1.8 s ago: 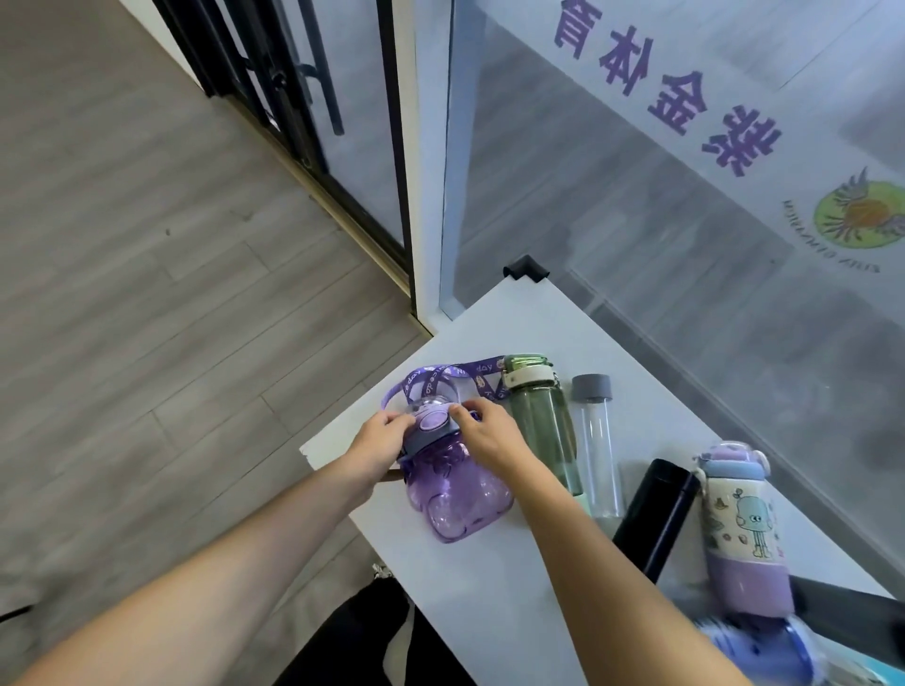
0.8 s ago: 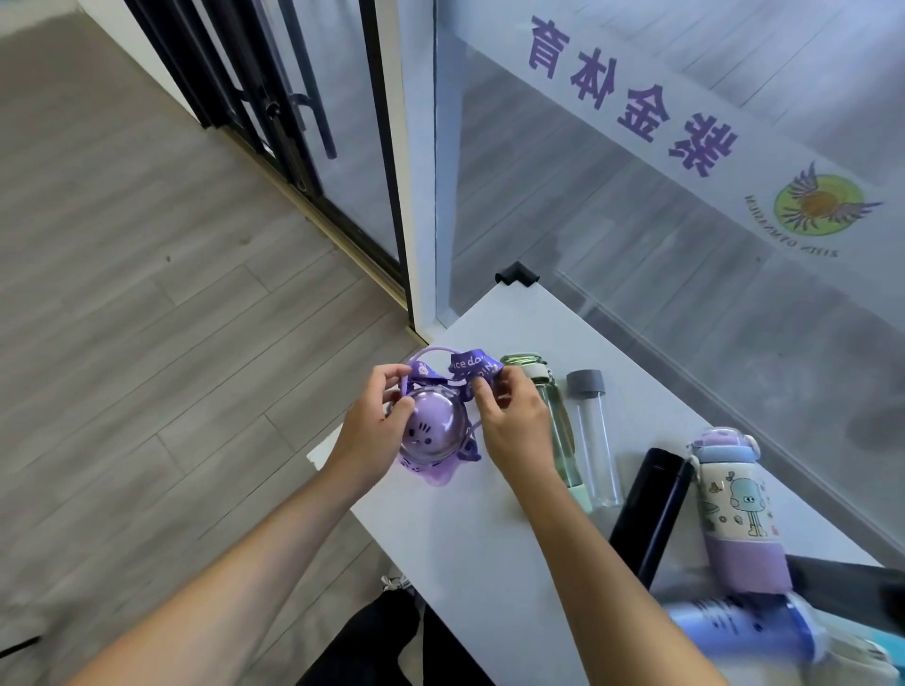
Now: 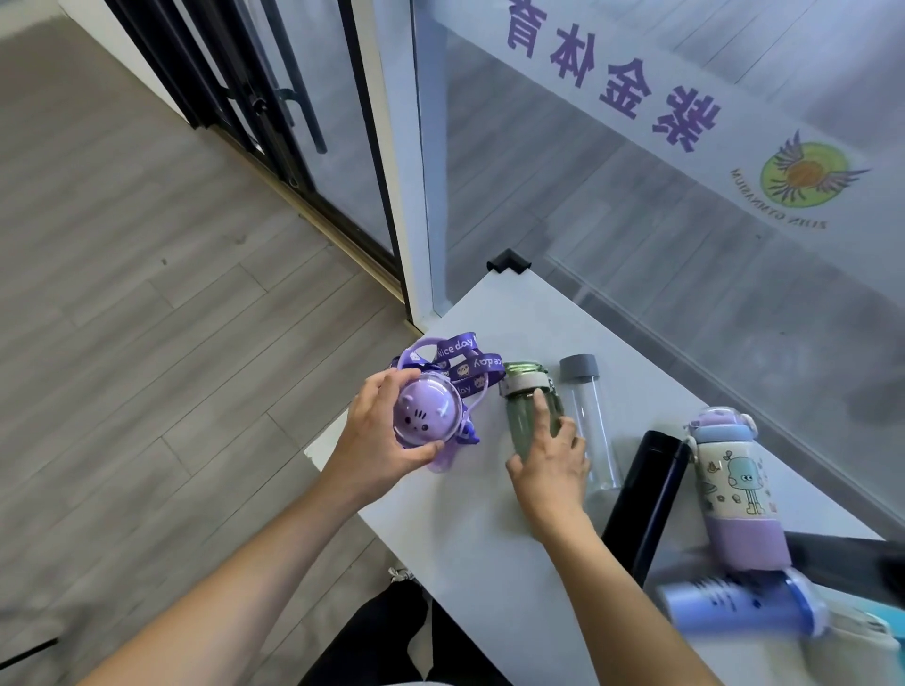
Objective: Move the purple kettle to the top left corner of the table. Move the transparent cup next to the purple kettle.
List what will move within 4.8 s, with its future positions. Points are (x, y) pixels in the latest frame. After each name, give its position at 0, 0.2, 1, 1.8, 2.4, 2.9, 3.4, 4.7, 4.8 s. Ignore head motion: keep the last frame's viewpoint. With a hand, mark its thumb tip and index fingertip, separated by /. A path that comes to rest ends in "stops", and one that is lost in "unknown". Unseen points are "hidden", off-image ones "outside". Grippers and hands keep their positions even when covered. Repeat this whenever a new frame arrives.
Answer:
purple kettle with strap: (430, 416) (442, 394) (514, 311) (536, 286) (545, 283) (537, 285) stops
clear bottle with grey cap: (588, 423) (588, 423) (588, 423) (588, 423) (588, 423) (584, 411) (638, 357) (621, 340) (621, 340)
green translucent bottle: (537, 431) (543, 457) (545, 470) (545, 470) (545, 470) (545, 470) (550, 473) (540, 475) (542, 474)
left hand: (442, 447)/(422, 376) (452, 422)/(433, 353) (532, 326)/(520, 262) (550, 300)/(539, 233) (559, 298)/(541, 225) (540, 480)/(552, 420) (545, 479)/(557, 419) (575, 494)/(584, 451) (601, 506)/(618, 462)
right hand: (519, 458)/(544, 394) (520, 478)/(554, 415) (537, 332)/(561, 292) (567, 317)/(584, 279) (597, 375)/(615, 348) (569, 409)/(601, 399) (599, 362)/(640, 345) (672, 488)/(701, 466) (689, 501)/(718, 481)

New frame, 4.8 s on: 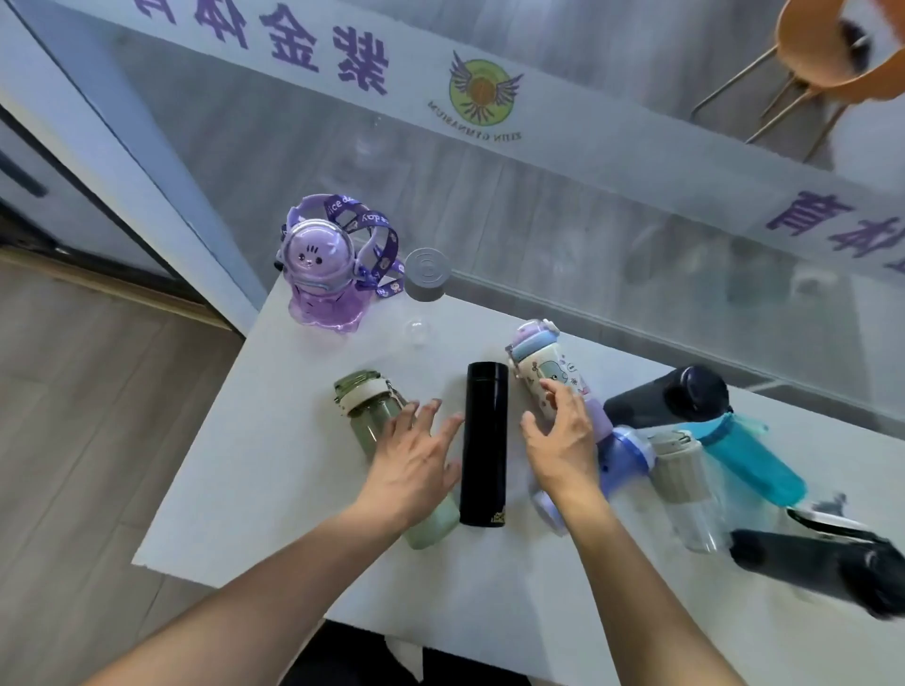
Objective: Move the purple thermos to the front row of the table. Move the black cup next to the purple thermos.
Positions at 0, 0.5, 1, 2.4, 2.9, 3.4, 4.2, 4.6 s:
purple and cream cartoon thermos: (553, 376) (556, 368) (548, 373) (526, 325) stops
black lidded cup: (669, 399) (669, 399) (669, 399) (669, 399) (669, 399) (669, 399) (599, 352) (599, 347)
tall black flask with gold pattern: (485, 444) (502, 440) (503, 468) (493, 470) (488, 473) stops
left hand: (457, 458)/(459, 411) (510, 474)/(510, 407) (511, 494)/(511, 429) (512, 494)/(510, 430) (505, 478)/(506, 422) (547, 363)/(552, 292) (510, 344)/(546, 283) (510, 343)/(546, 282)
right hand: (526, 416)/(543, 387) (539, 379)/(571, 339) (521, 377)/(557, 359) (496, 349)/(543, 299) (509, 369)/(547, 316) (663, 426)/(703, 428) (587, 369)/(626, 327) (588, 363)/(628, 320)

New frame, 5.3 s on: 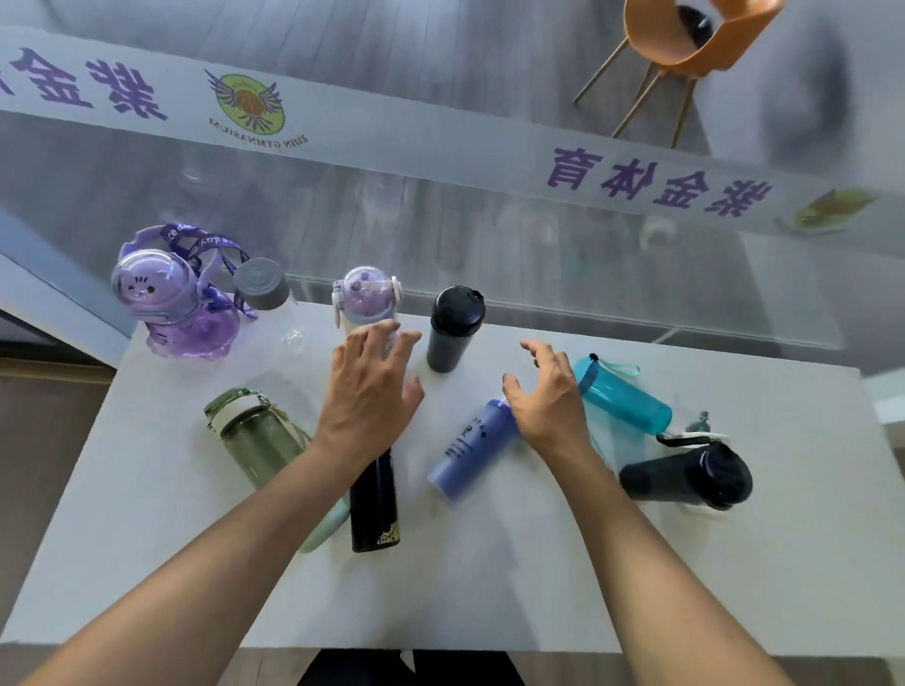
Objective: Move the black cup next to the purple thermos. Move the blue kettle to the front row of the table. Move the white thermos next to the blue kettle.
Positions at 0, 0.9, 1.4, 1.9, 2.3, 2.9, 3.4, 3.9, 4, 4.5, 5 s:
teal bottle: (622, 397) (604, 384) (592, 388) (606, 403) (610, 412) (594, 394) (534, 340) stops
clear tumbler with off-white sleeve: (570, 438) (570, 438) (570, 438) (570, 438) (570, 438) (570, 438) (570, 438) (570, 438) (570, 438) (548, 457) (606, 378)
periwinkle blue cup: (475, 448) (475, 448) (475, 448) (475, 448) (475, 448) (475, 448) (475, 448) (475, 448) (475, 448) (472, 492) (481, 488)
left hand: (412, 382)/(410, 338) (562, 423)/(561, 379) (570, 430)/(561, 387) (563, 445)/(553, 396) (563, 452)/(552, 398) (554, 462)/(540, 408) (535, 475)/(527, 416) (525, 479)/(523, 420) (519, 480)/(521, 420) (498, 495)/(502, 435) (503, 487)/(511, 429)
right hand: (508, 376)/(524, 343) (612, 382)/(611, 357) (590, 392)/(592, 359) (607, 394)/(610, 362) (611, 393)/(614, 362) (570, 390)/(576, 349) (532, 358)/(546, 308) (528, 363)/(554, 295) (533, 371)/(569, 311) (507, 437)/(534, 404) (596, 386)/(627, 354)

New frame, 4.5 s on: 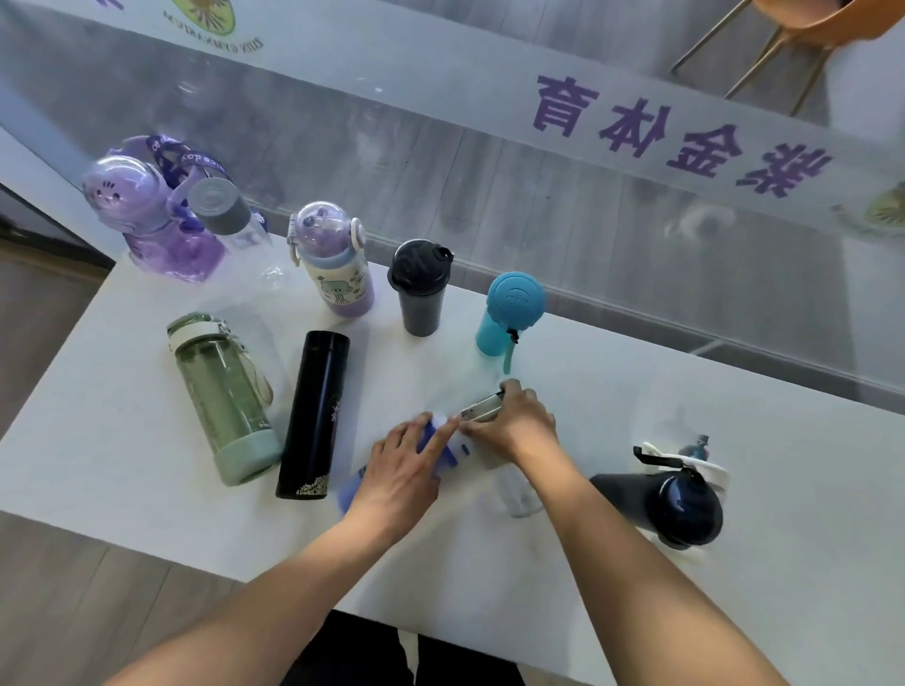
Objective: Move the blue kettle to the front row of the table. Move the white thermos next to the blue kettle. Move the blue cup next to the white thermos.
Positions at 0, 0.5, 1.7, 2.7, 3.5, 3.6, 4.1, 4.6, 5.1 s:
clear tumbler with off-white sleeve: (501, 447) (580, 373) (593, 345) stops
periwinkle blue cup: (402, 464) (422, 466) (439, 462) (690, 399) (695, 361) (695, 359) (691, 363) stops
white-lidded clear kettle with straw: (690, 474) (690, 474) (690, 474) (690, 474) (690, 474) (690, 474) (690, 474) (706, 504) (741, 471)
left hand: (434, 474)/(452, 412) (441, 467)/(464, 409) (456, 469)/(461, 397) (600, 391)/(621, 329) (595, 369)/(632, 321) (595, 369)/(631, 323) (598, 372)/(630, 323) (708, 464)/(703, 427) (695, 552)/(721, 499)
right hand: (456, 415)/(501, 388) (562, 379)/(612, 350) (563, 395)/(608, 347) (671, 410)/(701, 354) (679, 381)/(711, 326) (681, 378)/(713, 324) (680, 381)/(726, 324) (686, 455)/(728, 443) (725, 442)/(745, 432)

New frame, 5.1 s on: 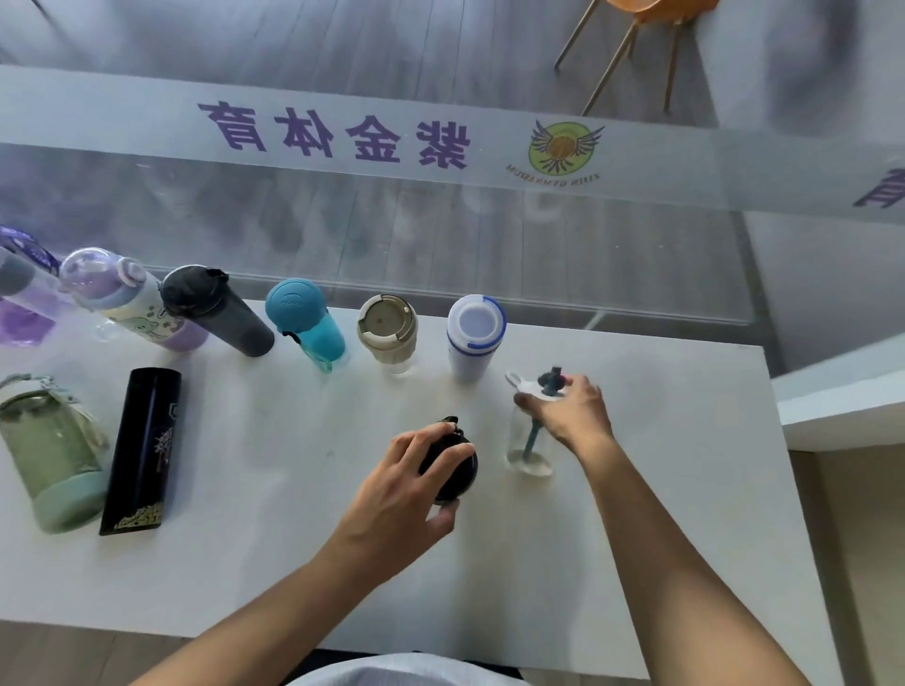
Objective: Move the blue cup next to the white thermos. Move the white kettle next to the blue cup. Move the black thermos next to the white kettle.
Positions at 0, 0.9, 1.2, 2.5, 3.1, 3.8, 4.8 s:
white-lidded clear kettle with straw: (536, 423) (550, 353) stops
black thermos with loop lid: (447, 465) (447, 465) (447, 467) (640, 425) (640, 364) stops
left hand: (453, 504)/(470, 450) (453, 505)/(470, 451) (460, 509)/(471, 452) (578, 440)/(574, 387) (579, 427)/(579, 364) (558, 485)/(557, 434) outside/(79, 649)
right hand: (514, 398)/(548, 387) (533, 366)/(575, 323) (552, 370)/(602, 328) (626, 458)/(659, 406) (638, 389)/(663, 347) (644, 439)/(658, 407) (155, 611)/(142, 549)

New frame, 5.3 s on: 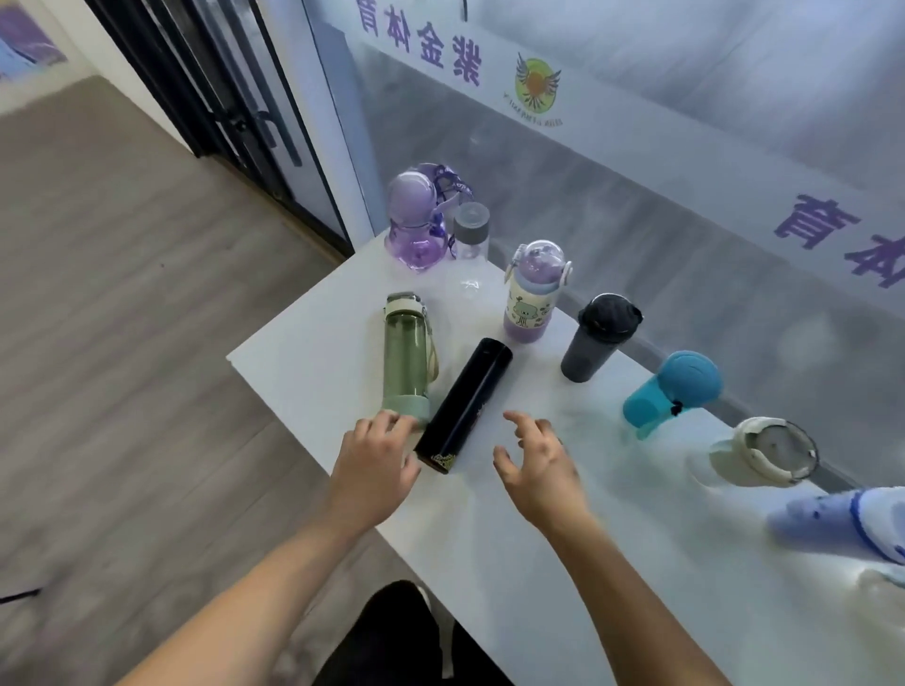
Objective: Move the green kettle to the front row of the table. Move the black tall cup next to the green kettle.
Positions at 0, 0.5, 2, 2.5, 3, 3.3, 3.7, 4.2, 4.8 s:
green translucent bottle: (406, 359) (407, 363) (404, 381) (544, 460) outside outside outside outside outside
tall black flask with gold pattern: (464, 405) (465, 409) (512, 393) (650, 549) outside outside outside outside outside
left hand: (408, 465)/(413, 436) (404, 385)/(414, 353) (436, 354)/(434, 301) (576, 505)/(592, 424) outside outside outside outside outside
right hand: (501, 448)/(508, 412) (476, 355)/(516, 350) (481, 388)/(537, 367) (624, 552)/(709, 545) outside outside outside outside outside

